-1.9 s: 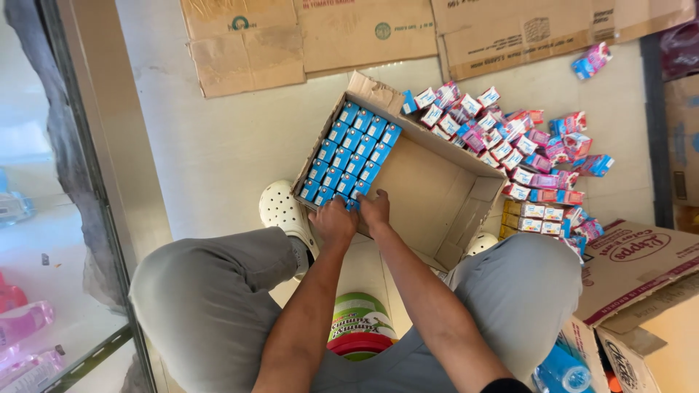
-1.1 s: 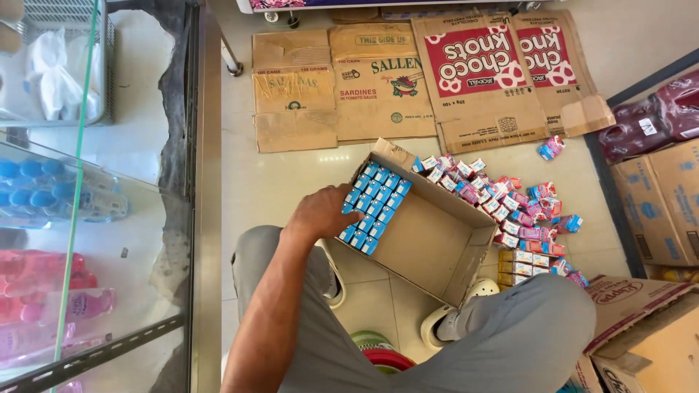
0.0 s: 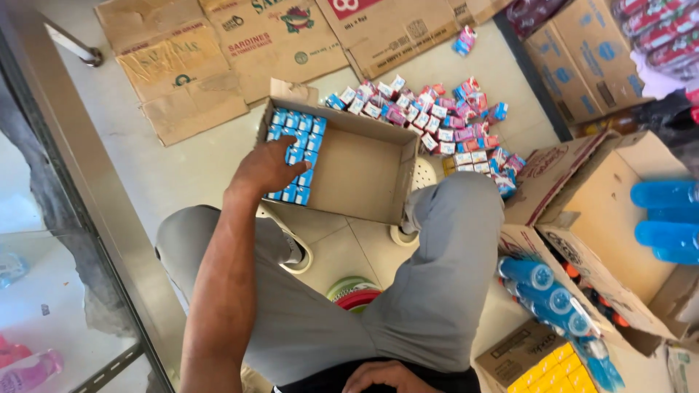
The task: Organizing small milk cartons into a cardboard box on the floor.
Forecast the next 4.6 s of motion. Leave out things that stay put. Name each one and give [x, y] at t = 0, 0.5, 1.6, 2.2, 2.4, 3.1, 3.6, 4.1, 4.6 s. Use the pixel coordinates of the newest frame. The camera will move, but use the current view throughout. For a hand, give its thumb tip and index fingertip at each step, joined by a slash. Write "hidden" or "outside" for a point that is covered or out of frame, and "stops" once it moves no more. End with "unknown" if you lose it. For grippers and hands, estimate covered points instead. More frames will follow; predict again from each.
pink and blue milk carton: [393, 114] [393, 114] [393, 114] [392, 110] [395, 102] [370, 43] outside outside [256, 74]
left hand: [307, 166]/[292, 140] [311, 172]/[297, 148] [373, 111]/[361, 105] [385, 110]/[379, 100] [388, 106]/[381, 90] [360, 53]/[360, 20] [309, 26]/outside outside [251, 87]/[228, 70]
right hand: outside [429, 292]/[402, 282] [415, 115]/[405, 121] [411, 112]/[409, 111] [415, 107]/[412, 105] [396, 52]/[388, 40] [359, 2]/outside outside [281, 72]/[280, 75]

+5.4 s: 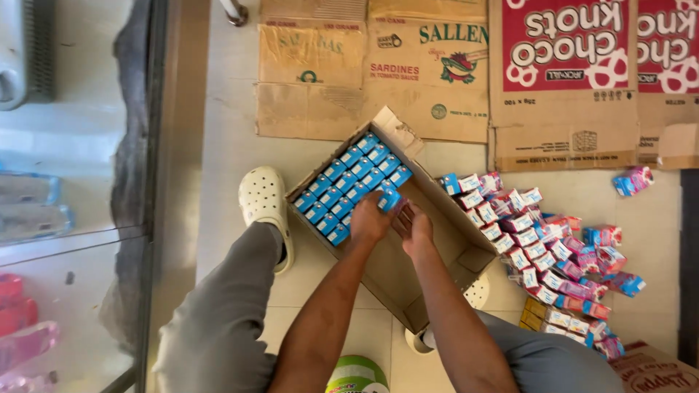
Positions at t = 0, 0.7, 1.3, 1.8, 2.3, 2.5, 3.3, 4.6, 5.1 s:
open cardboard box: [393, 224] [393, 224] [393, 224] [393, 224] [393, 224] [393, 224] [398, 228] [408, 237] [403, 241]
pink and blue milk carton: [390, 200] [401, 190] [404, 191] [404, 191] [409, 209] stops
left hand: [398, 204]/[380, 192] [401, 201]/[396, 190] [399, 203]/[394, 198] [399, 206]/[392, 198] [375, 211]/[369, 200] [364, 217]/[358, 204] [353, 266]/[332, 258] [363, 260]/[354, 257] [357, 265]/[353, 263]
right hand: [411, 201]/[402, 199] [407, 199]/[409, 193] [402, 199]/[405, 195] [407, 201]/[408, 193] [410, 201]/[409, 192] [410, 201]/[410, 193] [381, 288]/[383, 279] [450, 274]/[481, 298] [443, 274]/[469, 297]

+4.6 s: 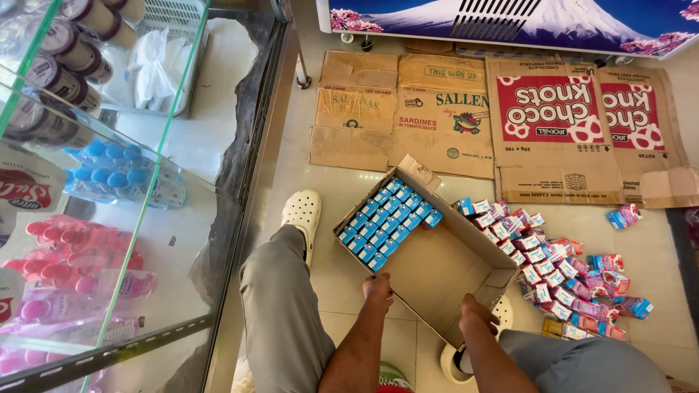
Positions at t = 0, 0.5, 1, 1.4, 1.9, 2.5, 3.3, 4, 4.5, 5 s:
open cardboard box: [428, 251] [424, 254] [416, 258] [406, 264] stops
pink and blue milk carton: [542, 293] [542, 293] [542, 293] [542, 293] [542, 293] [528, 320] [538, 328] [512, 279] [441, 250] [413, 259]
left hand: [388, 274]/[380, 275] [383, 279]/[379, 279] [404, 298]/[395, 312] [445, 361]/[427, 362] [540, 318]/[532, 304] [535, 331]/[529, 303] [532, 331]/[522, 309] [509, 291]/[502, 270] [443, 262]/[434, 244] [414, 270]/[405, 254]
right hand: [467, 292]/[498, 317] [461, 293]/[486, 318] [462, 281]/[499, 302] [553, 249]/[567, 250] [570, 312]/[561, 311] [535, 326]/[517, 324] [542, 344]/[537, 336] [547, 284]/[536, 267] [454, 254]/[450, 249] [421, 261]/[421, 258]

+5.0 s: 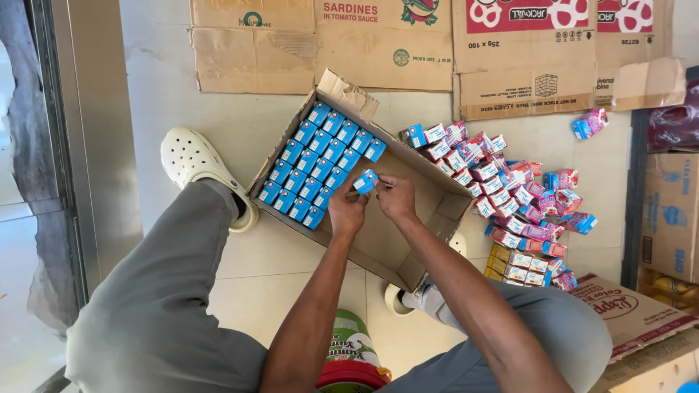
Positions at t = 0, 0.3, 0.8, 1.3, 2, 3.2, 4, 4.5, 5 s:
pink and blue milk carton: [366, 182] [363, 171] [362, 169] [360, 167] [362, 169] [338, 162] stops
left hand: [367, 195]/[356, 175] [360, 188]/[350, 174] [361, 187]/[360, 173] [361, 189]/[351, 181] [359, 184]/[353, 179] [435, 214]/[434, 212] [473, 231]/[471, 232] [467, 239]/[466, 240] [486, 235]/[478, 231]
right hand: [375, 181]/[375, 177] [375, 173]/[374, 168] [373, 168]/[372, 162] [371, 166]/[374, 166] [371, 171]/[372, 164] [548, 182]/[552, 172] [498, 238]/[521, 236] [491, 241]/[514, 233] [503, 270]/[542, 262]

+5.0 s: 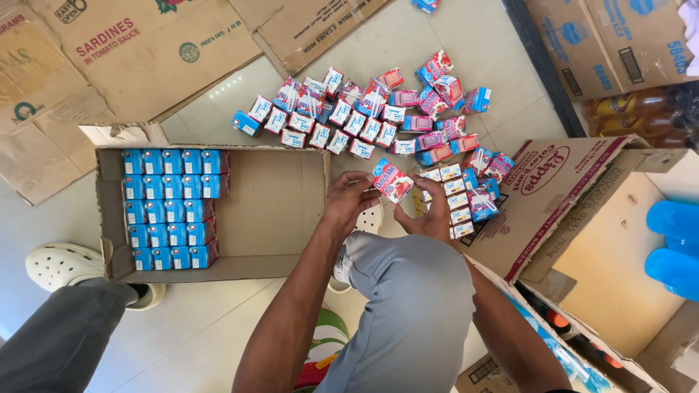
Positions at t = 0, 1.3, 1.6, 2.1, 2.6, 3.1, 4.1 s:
red and blue strawberry milk carton: [391, 181] [198, 171] [184, 197] [201, 203] [207, 203] stops
left hand: [370, 178]/[366, 176] [191, 205]/[166, 185] [178, 217]/[162, 204] [196, 221]/[183, 212] [197, 220]/[183, 210] [199, 223]/[185, 213] [202, 226]/[188, 215]
right hand: [394, 206]/[420, 179] [208, 171]/[208, 165] [189, 198]/[187, 193] [201, 209]/[202, 203] [210, 209]/[202, 206] [213, 209]/[203, 210] [207, 206]/[198, 190]

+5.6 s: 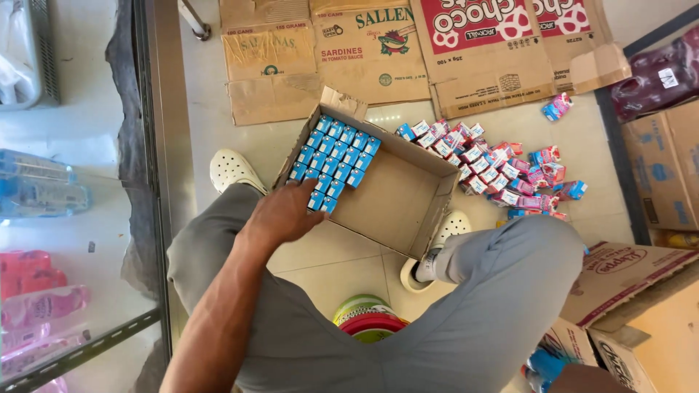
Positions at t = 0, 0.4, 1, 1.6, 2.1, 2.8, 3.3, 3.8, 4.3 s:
red and blue strawberry milk carton: [497, 184] [497, 184] [497, 184] [497, 184] [497, 184] [497, 184] [477, 188] [482, 187] [504, 171]
left hand: [325, 217]/[314, 181] [330, 218]/[320, 187] [338, 219]/[329, 187] [342, 223]/[339, 190] [458, 180]/[448, 163] [454, 212]/[445, 186] [455, 215]/[451, 197] [462, 218]/[461, 206] [483, 196]/[474, 179]

